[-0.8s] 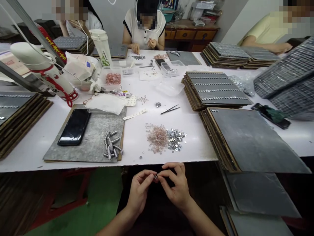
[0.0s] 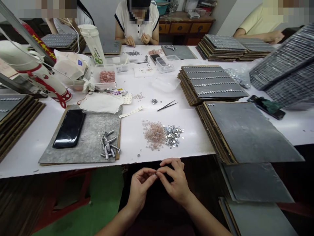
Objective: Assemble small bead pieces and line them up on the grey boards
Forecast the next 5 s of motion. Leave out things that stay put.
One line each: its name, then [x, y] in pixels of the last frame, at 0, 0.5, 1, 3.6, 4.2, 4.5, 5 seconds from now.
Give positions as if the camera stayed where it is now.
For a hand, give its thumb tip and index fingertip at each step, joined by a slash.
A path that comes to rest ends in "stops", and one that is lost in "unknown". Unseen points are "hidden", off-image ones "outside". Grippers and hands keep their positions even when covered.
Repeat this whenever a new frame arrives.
small round bead piece: [156, 172] [153, 172] [153, 172] hidden [216, 104] stops
left hand: [156, 175]/[155, 172] [154, 172]/[154, 171] [157, 173]/[155, 169] [150, 168]/[157, 167] [141, 172]/[148, 168] [140, 170]/[147, 166] [141, 168]/[146, 165]
right hand: [160, 171]/[158, 172] [164, 169]/[161, 170] [175, 158]/[173, 154] [218, 101]/[217, 103] [146, 148]/[142, 142] [143, 149]/[142, 147] [155, 154]/[153, 156]

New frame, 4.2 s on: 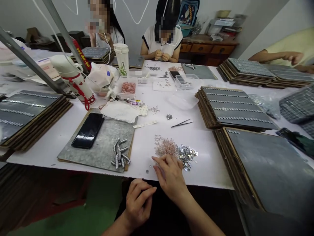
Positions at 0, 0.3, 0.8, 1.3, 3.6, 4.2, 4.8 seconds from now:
small round bead piece: hidden hidden [162, 176] [167, 200] hidden [175, 193] [168, 200]
left hand: [148, 191]/[157, 189] [147, 189]/[155, 187] [148, 187]/[155, 185] [165, 202]/[169, 203] [111, 172]/[113, 172] [171, 201]/[171, 200] [167, 197]/[169, 194]
right hand: [156, 165]/[152, 158] [153, 166]/[152, 163] [165, 174]/[163, 177] [170, 198]/[169, 203] unknown

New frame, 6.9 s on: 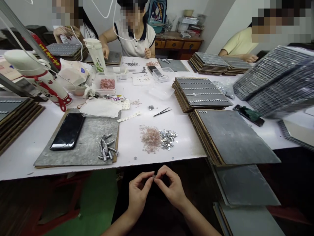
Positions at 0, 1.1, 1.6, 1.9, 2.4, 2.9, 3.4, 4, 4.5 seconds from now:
small round bead piece: [154, 176] [188, 135] [212, 109] [210, 110] stops
left hand: [153, 178]/[154, 174] [139, 170]/[144, 167] unknown
right hand: [156, 177]/[158, 181] [190, 133]/[190, 137] [210, 108]/[211, 106] [209, 109]/[210, 108] [184, 133]/[183, 128] [146, 170]/[143, 158] [149, 167]/[147, 161] [154, 172]/[152, 174] [152, 179]/[150, 174]

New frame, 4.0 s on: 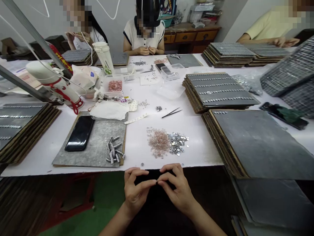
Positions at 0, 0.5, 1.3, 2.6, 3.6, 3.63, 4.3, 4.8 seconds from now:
small round bead piece: [157, 182] [154, 185] [168, 168] [168, 179] [166, 181] [165, 181] [163, 181] [161, 180]
left hand: [149, 179]/[156, 181] [148, 184]/[154, 186] [110, 166]/[112, 164] [162, 182]/[163, 178] [163, 181]/[162, 179] [163, 181]/[162, 180] [161, 181]/[161, 179] [160, 180]/[160, 177]
right hand: [161, 179]/[159, 181] [158, 187]/[156, 180] [170, 168]/[170, 168] [175, 179]/[172, 181] [173, 180]/[170, 182] [172, 180]/[169, 183] [168, 182]/[165, 184] [185, 170]/[183, 165]

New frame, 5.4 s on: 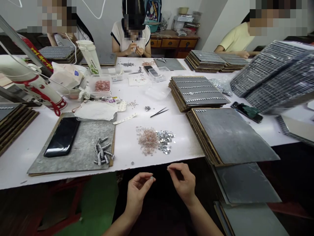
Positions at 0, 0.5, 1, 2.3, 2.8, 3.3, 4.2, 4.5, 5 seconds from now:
small round bead piece: [154, 178] [151, 180] [152, 178] hidden [208, 108] [209, 108] [207, 109] [207, 109] hidden
small round bead piece: hidden hidden hidden hidden hidden hidden hidden [146, 177] [157, 180]
left hand: [152, 179]/[152, 175] [151, 180]/[153, 178] [151, 183]/[153, 176] [142, 162]/[145, 160] [141, 162]/[144, 160] [140, 163]/[144, 161] [138, 168]/[141, 165] [143, 178]/[145, 177] [140, 178]/[141, 181]
right hand: [170, 168]/[169, 168] [153, 178]/[155, 182] [157, 176]/[156, 178] unknown

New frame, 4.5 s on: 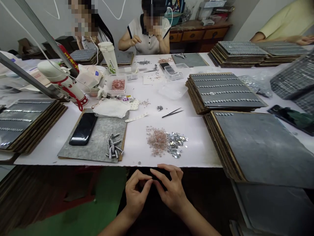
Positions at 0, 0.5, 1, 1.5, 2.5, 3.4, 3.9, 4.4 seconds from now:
small round bead piece: [152, 179] [163, 184] [162, 176] [160, 176] [160, 183] stops
left hand: [149, 179]/[151, 179] [146, 178]/[147, 181] [111, 160]/[110, 161] [114, 164]/[112, 165] [156, 182]/[159, 180] [157, 181]/[158, 179] [157, 180]/[156, 175] unknown
right hand: [159, 176]/[152, 168] [169, 185]/[166, 185] [165, 178]/[165, 177] [166, 177]/[163, 178] [168, 183]/[164, 183] [165, 183]/[163, 183] [181, 169]/[180, 160] [180, 174]/[179, 175]

